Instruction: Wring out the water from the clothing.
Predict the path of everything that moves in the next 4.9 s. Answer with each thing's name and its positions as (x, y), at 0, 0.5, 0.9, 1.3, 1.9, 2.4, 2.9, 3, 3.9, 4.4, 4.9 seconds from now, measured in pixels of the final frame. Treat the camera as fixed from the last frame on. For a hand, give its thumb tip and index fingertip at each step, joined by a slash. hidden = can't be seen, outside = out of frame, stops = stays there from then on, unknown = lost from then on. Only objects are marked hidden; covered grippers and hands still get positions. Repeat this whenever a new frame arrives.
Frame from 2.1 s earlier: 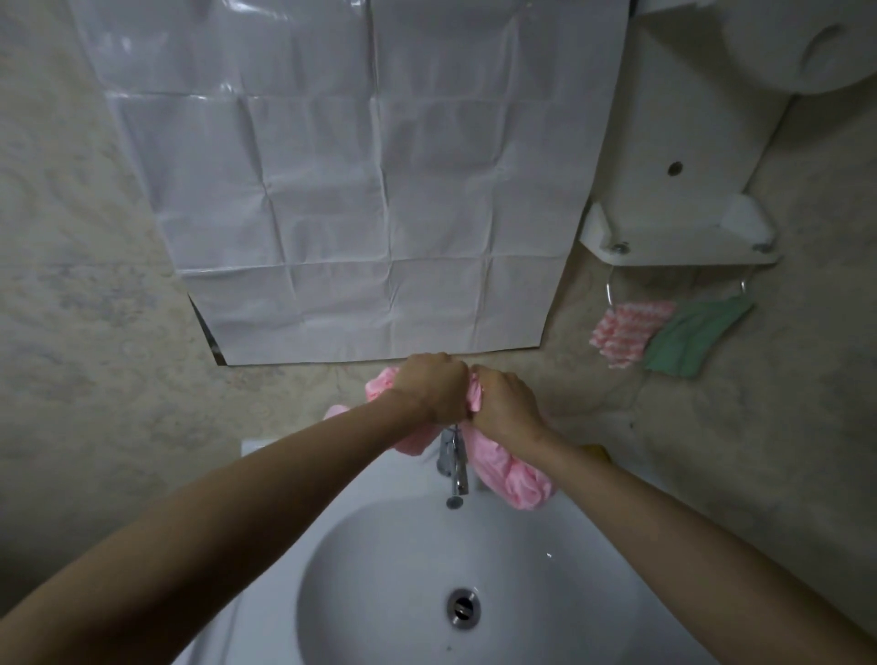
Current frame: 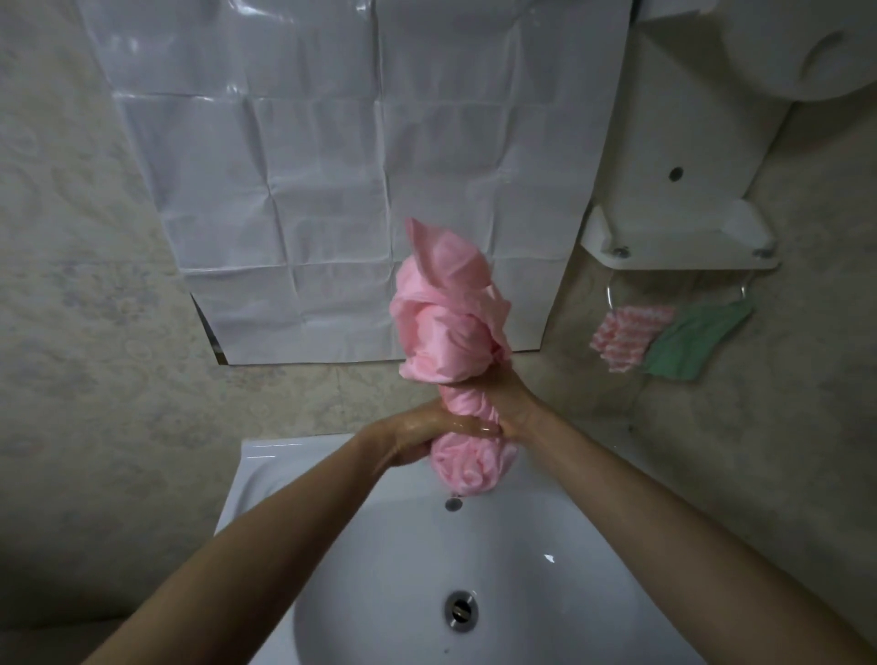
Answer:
pink satin robe: (452, 343) (412, 343) (425, 319) (422, 335) (376, 328) (386, 308) (380, 323) (380, 319) (386, 305) stops
left hand: (495, 437)/(500, 419) (461, 418)/(458, 417) (469, 408)/(461, 423) (477, 420)/(466, 421) (476, 352)/(481, 366) unknown

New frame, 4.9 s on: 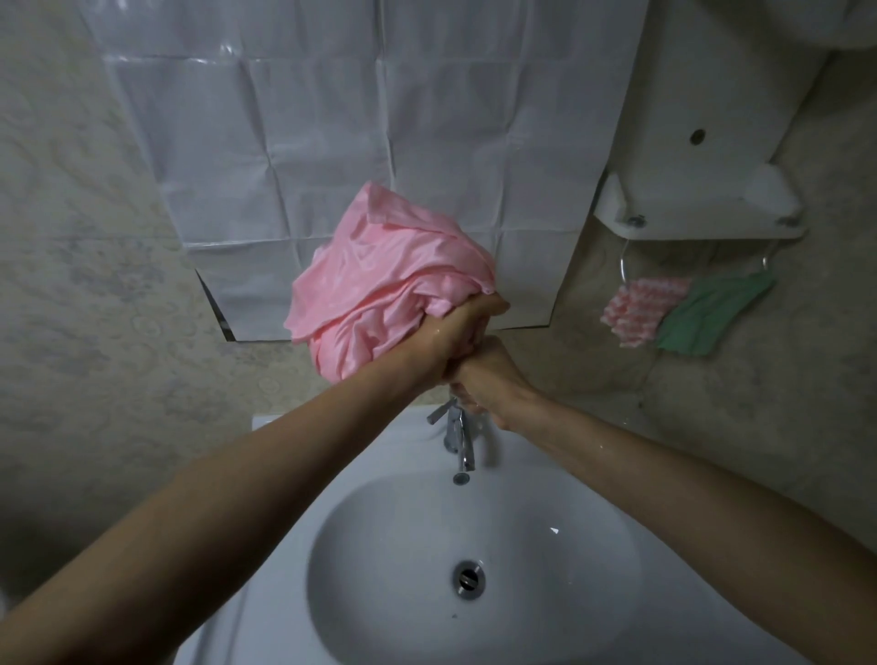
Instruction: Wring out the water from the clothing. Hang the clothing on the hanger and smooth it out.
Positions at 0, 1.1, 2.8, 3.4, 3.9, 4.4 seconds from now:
pink satin robe: (391, 281) (377, 293) (590, 359) outside hidden hidden
left hand: (512, 300)/(502, 306) (472, 292)/(478, 301) (536, 401)/(551, 346) outside unknown
right hand: (440, 376)/(447, 377) (445, 370)/(441, 381) (677, 348)/(628, 332) outside unknown

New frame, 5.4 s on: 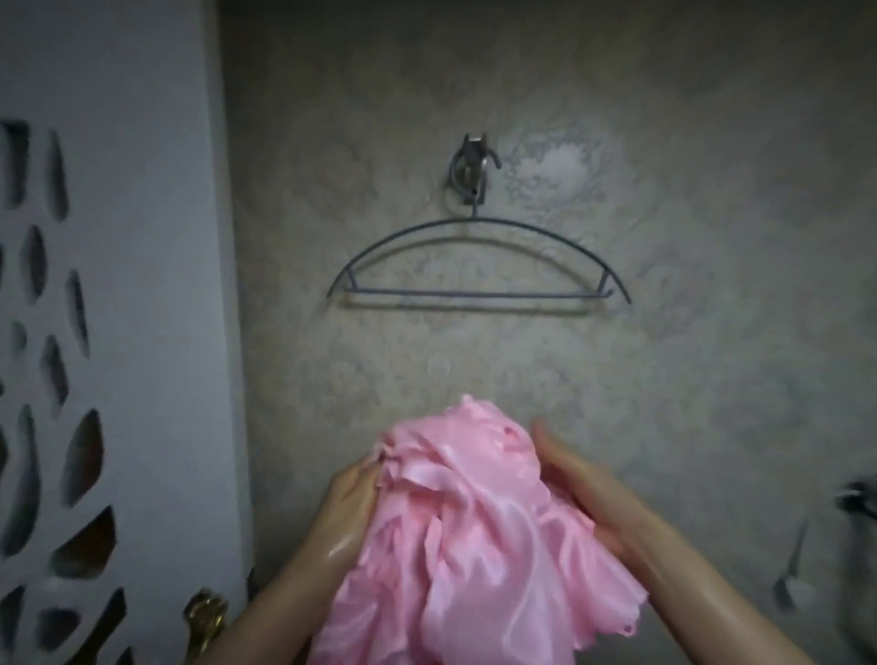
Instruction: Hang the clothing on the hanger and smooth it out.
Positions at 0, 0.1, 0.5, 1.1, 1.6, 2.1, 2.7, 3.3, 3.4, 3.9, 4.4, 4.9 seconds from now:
pink satin robe: hidden hidden hidden (581, 384) (576, 364) (491, 409) (477, 343) (460, 352) (464, 349) (482, 357) (508, 359) (447, 360)

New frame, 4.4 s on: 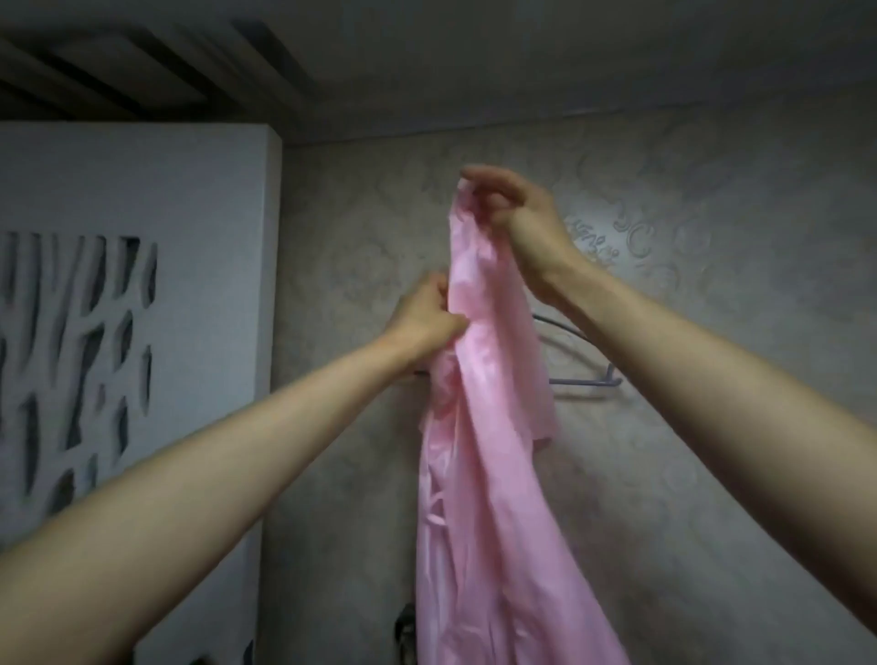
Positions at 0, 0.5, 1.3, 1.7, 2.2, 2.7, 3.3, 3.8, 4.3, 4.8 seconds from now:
pink satin robe: (493, 446) (436, 442) (419, 461) (526, 453) (472, 470) (454, 496) (451, 473) (454, 485) (499, 470) (507, 459)
left hand: (489, 322)/(466, 302) (465, 337)/(447, 268) (446, 276)/(430, 269) (487, 469)/(497, 418) (413, 285)/(406, 313) (465, 253)/(472, 265) (401, 359)/(372, 374) (401, 365)/(405, 301) (338, 381)/(344, 364) (363, 293)/(369, 294)
right hand: (489, 235)/(462, 183) (541, 246)/(524, 227) (466, 324)/(460, 337) (537, 226)/(512, 187) (657, 269)/(639, 243) (461, 337)/(455, 238) (536, 244)/(519, 233) (568, 289)/(563, 289) (627, 236)/(606, 227) (656, 236)/(641, 221)

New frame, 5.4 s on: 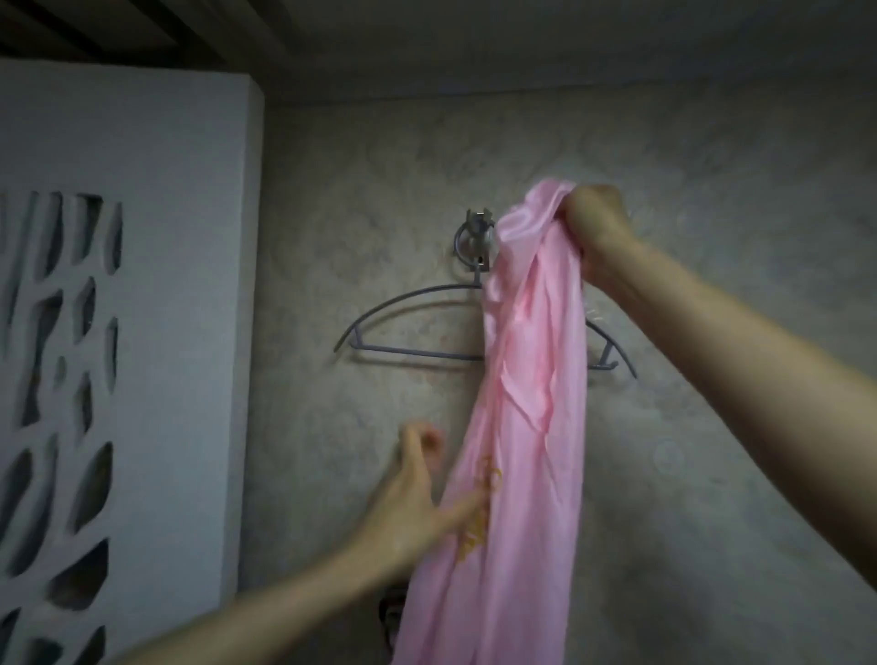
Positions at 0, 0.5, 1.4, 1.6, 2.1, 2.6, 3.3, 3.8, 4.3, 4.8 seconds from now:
pink satin robe: (521, 432) (488, 486) (440, 469) (449, 476) (469, 506) (480, 488) (475, 470) (476, 474) (454, 479) (454, 459)
left hand: (487, 493)/(444, 445) (372, 294)/(391, 306) (378, 281)/(346, 300) (369, 312)/(361, 330) (354, 446)/(328, 445) (346, 429)/(335, 429) (315, 327)/(351, 353) (345, 332)/(360, 300) (380, 314)/(374, 312) (417, 346)/(406, 357)
right hand: (543, 209)/(541, 202) (587, 362)/(533, 331) (535, 320)/(559, 329) (531, 339)/(557, 349) (594, 450)/(589, 456) (613, 419)/(643, 431) (637, 336)/(606, 349) (607, 344)/(598, 322) (563, 333)/(580, 306) (506, 387)/(516, 363)

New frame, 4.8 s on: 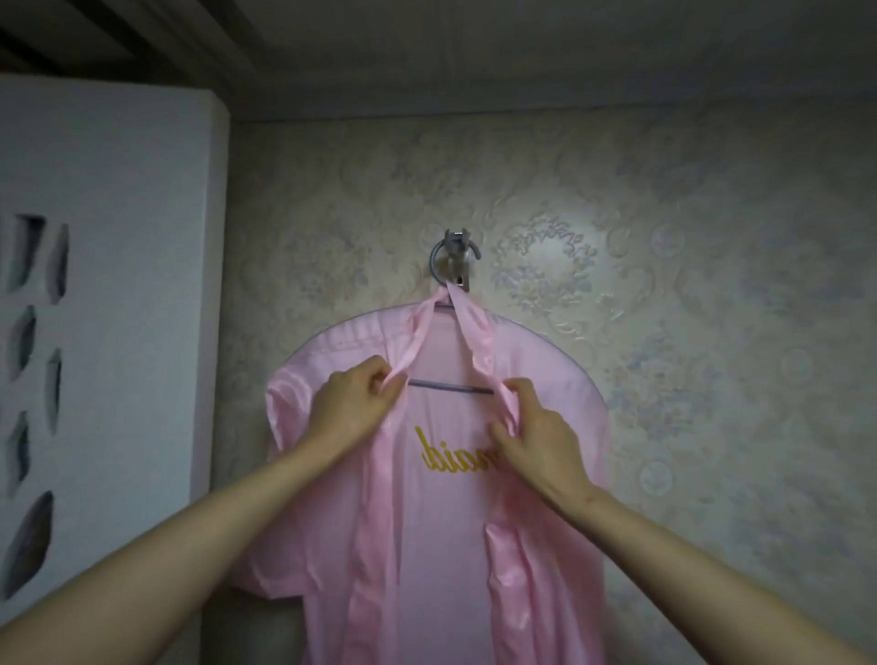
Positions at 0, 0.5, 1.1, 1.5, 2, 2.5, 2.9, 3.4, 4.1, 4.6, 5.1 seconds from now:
pink satin robe: (438, 494) (445, 471) (432, 471) (433, 476) (449, 490) (444, 487) (437, 480) (429, 473) (449, 480) (461, 468) (461, 468)
left hand: (396, 373)/(385, 385) (342, 333)/(347, 331) (295, 337)/(296, 352) (327, 341)/(328, 335) (313, 397)/(311, 360) (306, 370)/(312, 352) (301, 358)/(305, 347) (299, 354)/(303, 342) (302, 362)/(310, 363) (348, 336)/(348, 334) (337, 342)/(342, 353)
right hand: (491, 414)/(500, 387) (542, 348)/(543, 343) (528, 332)/(533, 335) (518, 354)/(524, 331) (582, 377)/(585, 351) (613, 367)/(608, 371) (601, 372)/(602, 371) (587, 375)/(587, 373) (591, 370)/(590, 360) (546, 340)/(554, 336) (512, 301)/(522, 319)

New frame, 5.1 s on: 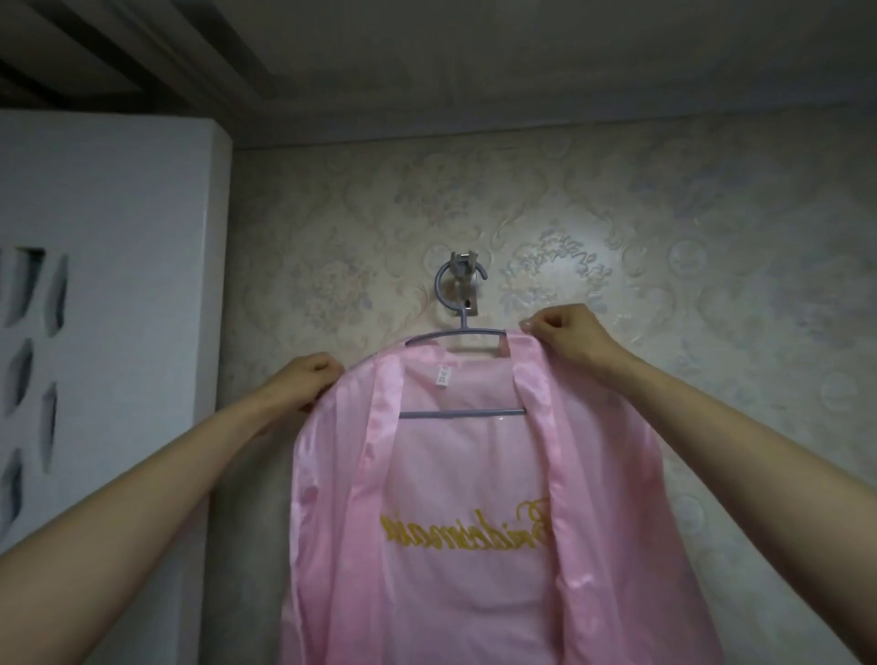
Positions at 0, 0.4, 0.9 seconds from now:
pink satin robe: (473, 505) (463, 510) (472, 526)
left hand: (341, 369)/(346, 381) (338, 354)/(326, 382) (353, 362)/(357, 352)
right hand: (523, 324)/(535, 343) (527, 353)/(531, 348) (540, 355)/(543, 350)

